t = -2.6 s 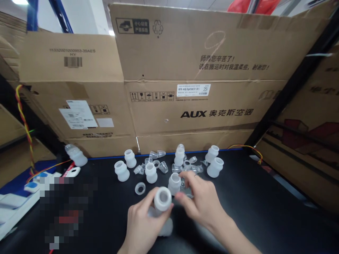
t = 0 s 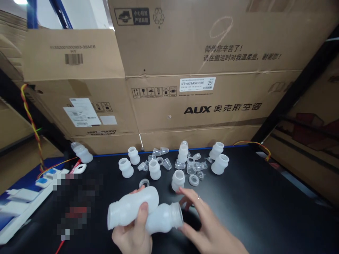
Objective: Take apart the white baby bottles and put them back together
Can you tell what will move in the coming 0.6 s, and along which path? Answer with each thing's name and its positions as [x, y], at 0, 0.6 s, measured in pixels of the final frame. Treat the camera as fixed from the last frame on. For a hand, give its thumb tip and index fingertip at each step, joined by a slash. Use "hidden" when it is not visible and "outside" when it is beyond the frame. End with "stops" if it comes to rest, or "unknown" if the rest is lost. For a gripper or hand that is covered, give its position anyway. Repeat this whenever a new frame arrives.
pair of white baby bottles: [145, 212] [151, 206]
left hand: [142, 198]/[134, 194] [155, 196]/[148, 188]
right hand: [184, 226]/[182, 191] [197, 191]/[194, 181]

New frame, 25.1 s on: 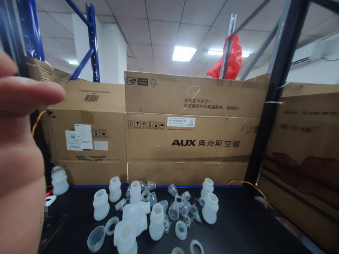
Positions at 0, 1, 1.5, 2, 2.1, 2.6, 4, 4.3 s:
clear bottle nipple: [181, 229] [181, 229] [181, 229] [181, 224] [182, 224] [182, 214] [179, 232] [182, 231]

